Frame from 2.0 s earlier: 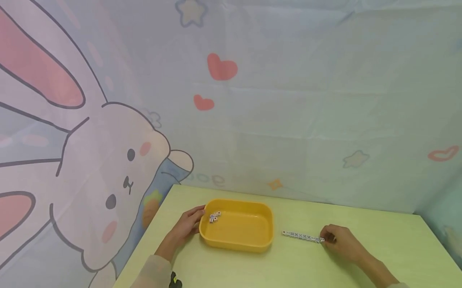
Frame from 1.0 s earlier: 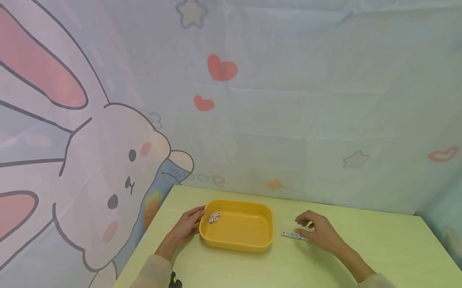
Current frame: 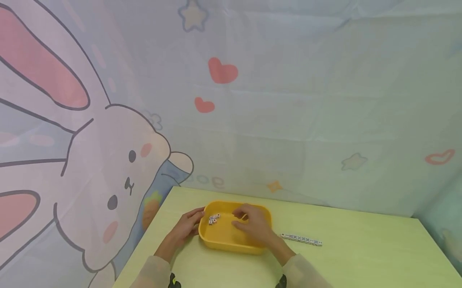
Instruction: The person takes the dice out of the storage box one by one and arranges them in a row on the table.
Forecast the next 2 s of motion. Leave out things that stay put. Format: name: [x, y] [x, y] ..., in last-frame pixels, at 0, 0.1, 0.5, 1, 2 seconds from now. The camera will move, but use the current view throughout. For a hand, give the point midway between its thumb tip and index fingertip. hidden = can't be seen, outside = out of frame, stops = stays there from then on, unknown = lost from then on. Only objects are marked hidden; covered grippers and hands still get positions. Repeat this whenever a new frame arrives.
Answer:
right hand: [231, 214] [226, 213] [216, 212] [215, 217] [215, 223]

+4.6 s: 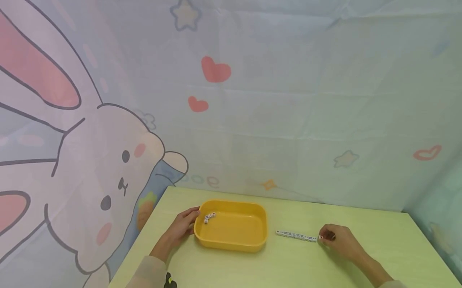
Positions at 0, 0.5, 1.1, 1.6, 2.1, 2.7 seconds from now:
right hand: [312, 234] [309, 236] [299, 223] [257, 214] [231, 211] [221, 209]

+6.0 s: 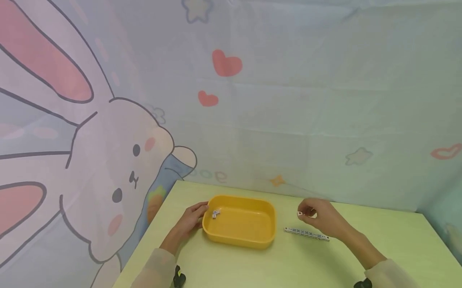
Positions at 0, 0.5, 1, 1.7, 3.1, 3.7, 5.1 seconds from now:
small white die: [300, 214] [329, 229] [333, 238] [331, 239] hidden [334, 238] [334, 238]
right hand: [293, 212] [319, 225] [323, 234] [322, 234] [316, 224] [267, 210] [220, 209]

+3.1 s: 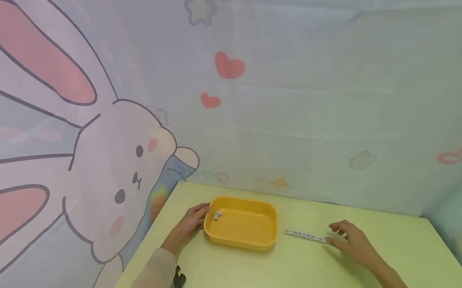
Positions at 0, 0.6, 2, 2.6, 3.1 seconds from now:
small white die: [220, 214] [220, 214] [220, 214] [225, 220] [247, 214]
right hand: [318, 227] [268, 212] [221, 210] [224, 217] [245, 210]

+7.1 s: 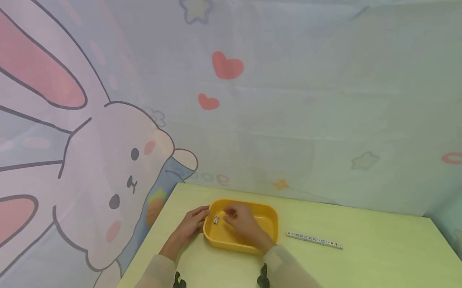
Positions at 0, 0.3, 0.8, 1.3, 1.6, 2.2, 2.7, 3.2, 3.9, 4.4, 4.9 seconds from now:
small white die: [217, 218] [217, 218] [218, 218] [223, 223] [225, 220] [255, 215] [297, 217] [335, 228] [345, 244] stops
right hand: [224, 211] [219, 213] [217, 213] [222, 219] [223, 217] [250, 212] [288, 214] [323, 224] [334, 240] [332, 237] [294, 217]

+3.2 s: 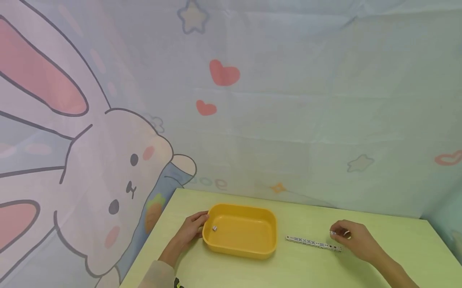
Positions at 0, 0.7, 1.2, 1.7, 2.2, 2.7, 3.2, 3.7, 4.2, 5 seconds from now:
small white die: [333, 233] [344, 249] [344, 250] [344, 250] [344, 250] [344, 250] [344, 250] [344, 250] [344, 250] hidden
small white die: [214, 228] [214, 228] [214, 228] [214, 228] [214, 228] [214, 228] [214, 228] [215, 230] [217, 231] [256, 217]
right hand: [322, 228] [333, 245] [331, 242] [292, 222] [250, 216] [223, 215] [216, 220] [215, 228] [216, 228] [252, 215]

